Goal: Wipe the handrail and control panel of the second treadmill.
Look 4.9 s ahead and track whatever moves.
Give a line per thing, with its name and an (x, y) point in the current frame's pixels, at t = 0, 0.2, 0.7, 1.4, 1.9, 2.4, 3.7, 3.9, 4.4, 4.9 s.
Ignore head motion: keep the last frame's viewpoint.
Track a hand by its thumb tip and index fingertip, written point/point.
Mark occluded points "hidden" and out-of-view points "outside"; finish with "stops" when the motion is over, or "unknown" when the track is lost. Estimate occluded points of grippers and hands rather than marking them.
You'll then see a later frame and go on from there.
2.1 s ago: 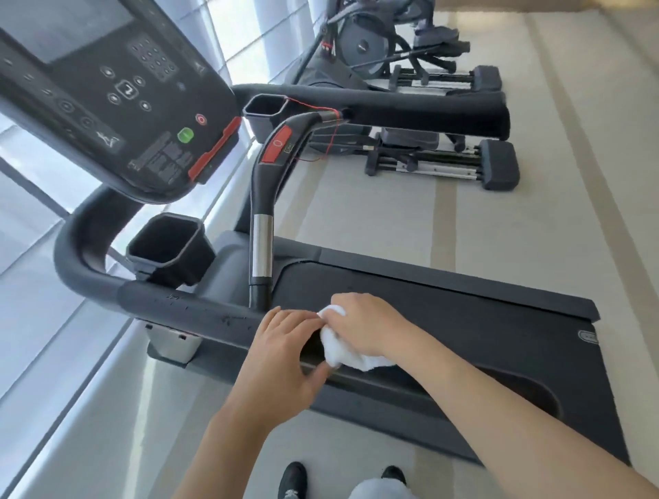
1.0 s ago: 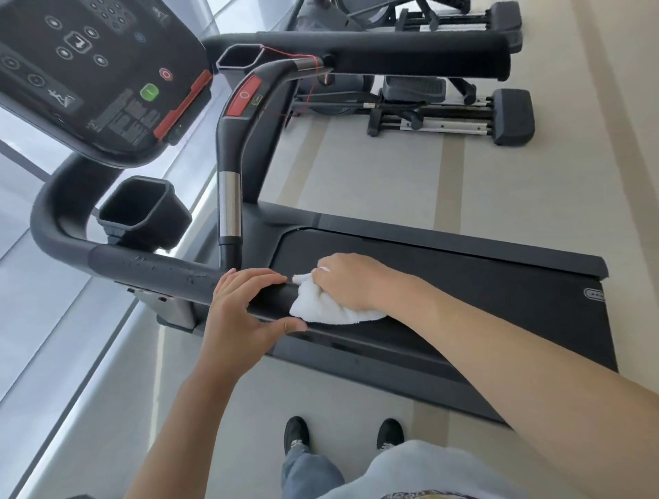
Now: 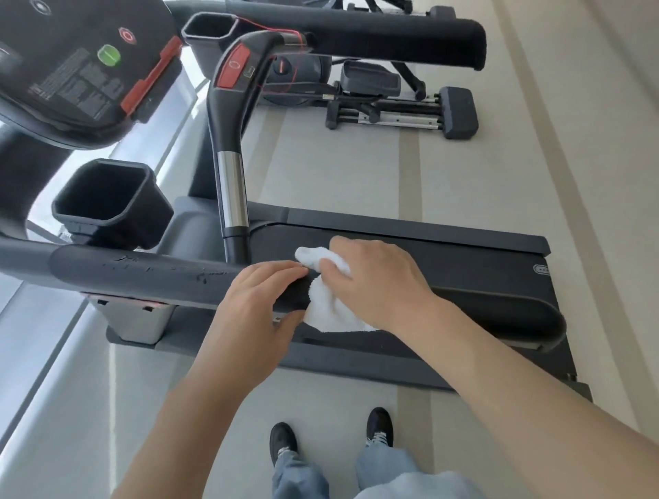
white cleaning cloth: (326, 294) (333, 295) (241, 280) (354, 295) (326, 308) (306, 335) (308, 303) (303, 300) (174, 278) (235, 279)
left hand: (296, 318)/(304, 273) (296, 318)/(301, 277) (223, 305)/(226, 273) (286, 316)/(284, 287) (303, 314)/(287, 272) (276, 312)/(291, 270) (178, 293)/(192, 268) (151, 285)/(156, 258) (105, 286)/(101, 247) (93, 283)/(102, 251)
right hand: (328, 256)/(345, 272) (331, 267)/(357, 282) (239, 258)/(257, 264) (360, 265)/(380, 278) (333, 314)/(325, 290) (343, 312)/(321, 330) (293, 272)/(317, 278) (292, 263)/(319, 277) (182, 256)/(193, 271) (245, 253)/(256, 278)

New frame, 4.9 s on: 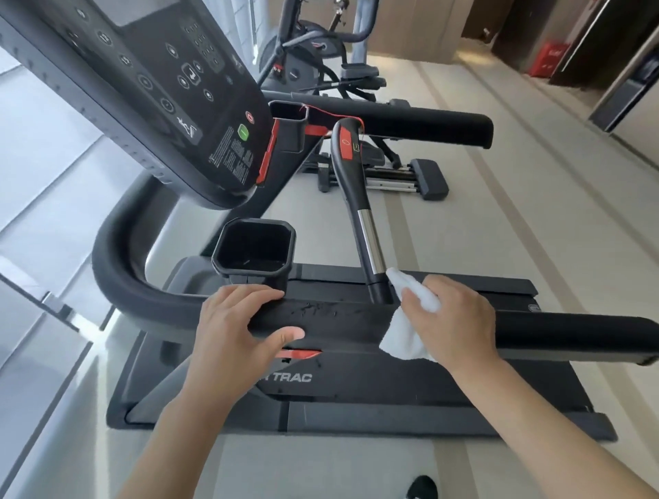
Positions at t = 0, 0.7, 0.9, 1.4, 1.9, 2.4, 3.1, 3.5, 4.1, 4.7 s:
white cleaning cloth: (408, 319) (260, 312) (312, 320) (278, 323) (368, 321) (239, 310) (303, 301) (364, 317) (281, 339) (327, 309)
left hand: (299, 330)/(281, 301) (240, 335)/(244, 298) (246, 333)/(242, 300) (254, 329)/(240, 303) (254, 331)/(239, 306) (220, 317)/(231, 310) (264, 302)/(278, 303) (298, 319)/(324, 307) (290, 315)/(315, 322) (290, 309)/(308, 326)
right hand: (412, 294)/(438, 315) (257, 300)/(277, 300) (309, 315)/(333, 315) (278, 328)/(291, 308) (366, 316)/(390, 312) (240, 301)/(257, 305) (315, 291)/(323, 310) (373, 315)/(371, 335) (290, 332)/(284, 340) (342, 319)/(332, 329)

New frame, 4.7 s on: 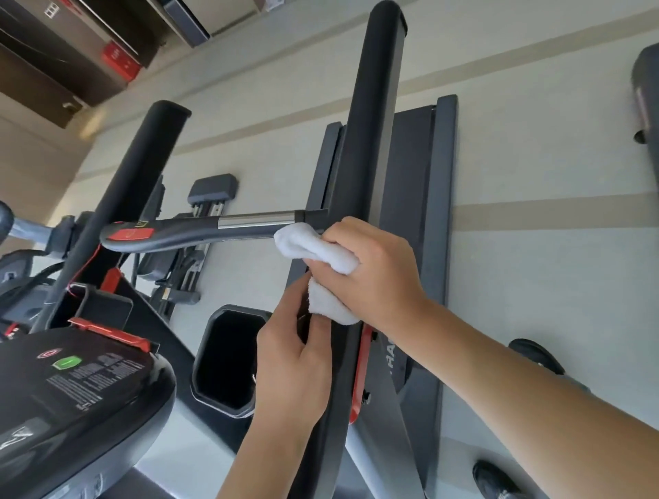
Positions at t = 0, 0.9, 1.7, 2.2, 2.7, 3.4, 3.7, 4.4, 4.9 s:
white cleaning cloth: (322, 265) (317, 212) (319, 277) (286, 435) (315, 299) (309, 333) (317, 298) (314, 307) (254, 342)
left hand: (315, 309)/(338, 286) (303, 293)/(317, 281) (296, 387)/(296, 364) (279, 474)/(302, 473) (275, 485)/(276, 437) (273, 474)/(282, 440) (276, 455)/(285, 436) (228, 436)/(232, 421) (237, 408)/(230, 415)
right hand: (335, 249)/(345, 263) (311, 191)/(330, 188) (297, 269)/(323, 250) (273, 423)/(263, 428) (296, 288)/(314, 267) (295, 321)/(307, 300) (299, 285)/(320, 271) (293, 302)/(311, 284) (225, 337)/(239, 319)

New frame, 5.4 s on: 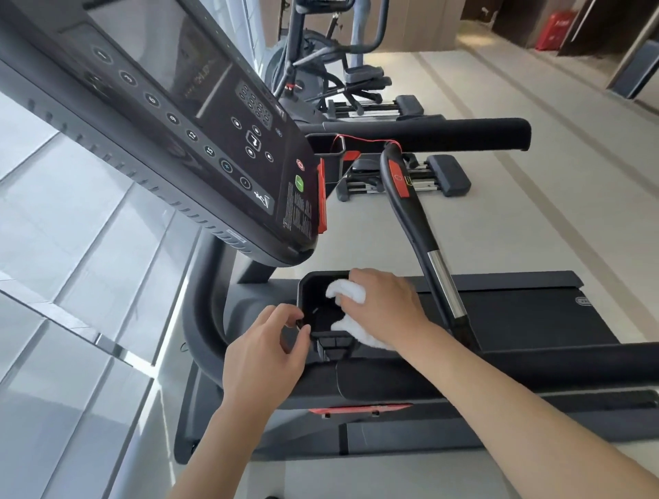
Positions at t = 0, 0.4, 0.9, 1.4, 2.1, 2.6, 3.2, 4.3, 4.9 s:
white cleaning cloth: (351, 309) (347, 282) (324, 284) (328, 290) (333, 324) (314, 324) (317, 318) (392, 357) (464, 295)
left hand: (305, 327)/(301, 321) (307, 325)/(303, 319) (294, 329)/(296, 341) (289, 330)/(296, 337) (280, 347)/(275, 370) (280, 348)/(271, 372) (281, 351)/(273, 374) (287, 374)/(301, 364) (402, 317)/(413, 312)
right hand: (338, 298)/(346, 296) (344, 259)/(360, 268) (312, 260)/(328, 267) (316, 267)/(330, 265) (338, 325)/(355, 328) (318, 323)/(340, 326) (317, 318)/(329, 322) (398, 357)/(409, 371) (457, 284)/(464, 273)

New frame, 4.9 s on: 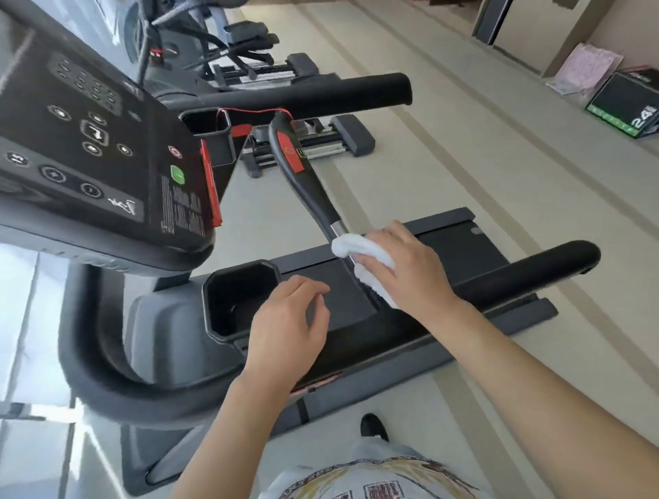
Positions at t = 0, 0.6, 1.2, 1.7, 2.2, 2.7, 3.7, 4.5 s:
white cleaning cloth: (368, 262) (282, 179) (330, 238) (307, 194) (365, 281) (343, 213) (353, 231) (335, 219)
left hand: (315, 298)/(325, 290) (316, 275)/(320, 269) (328, 263)/(330, 266) (323, 269)/(330, 264) (318, 273)/(327, 266) (346, 259)/(325, 233) (380, 276)/(338, 217) (381, 271)/(341, 222)
right hand: (359, 254)/(365, 241) (278, 172)/(279, 175) (324, 231)/(330, 226) (306, 188)/(312, 183) (361, 273)/(364, 269) (342, 205)/(349, 209) (355, 216)/(351, 223) (336, 206)/(340, 210)

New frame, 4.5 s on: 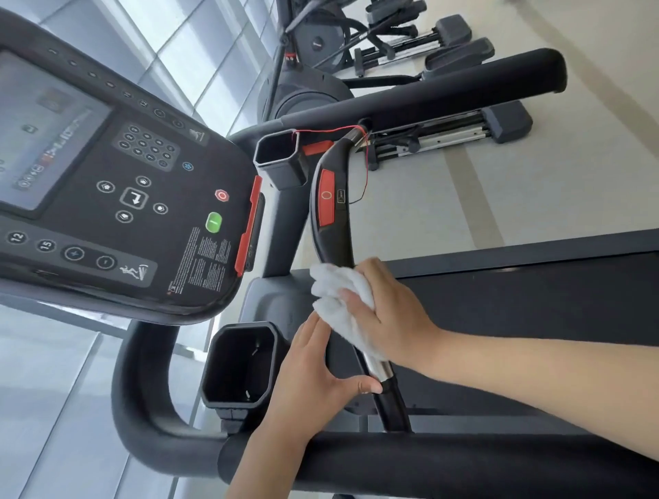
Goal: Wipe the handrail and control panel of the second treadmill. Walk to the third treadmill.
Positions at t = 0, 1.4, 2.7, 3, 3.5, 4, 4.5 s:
white cleaning cloth: (343, 301) (354, 412) outside hidden hidden hidden hidden
left hand: (388, 385)/(352, 304) (351, 435)/(362, 431) outside unknown
right hand: (345, 287)/(355, 288) (343, 410)/(372, 422) outside unknown

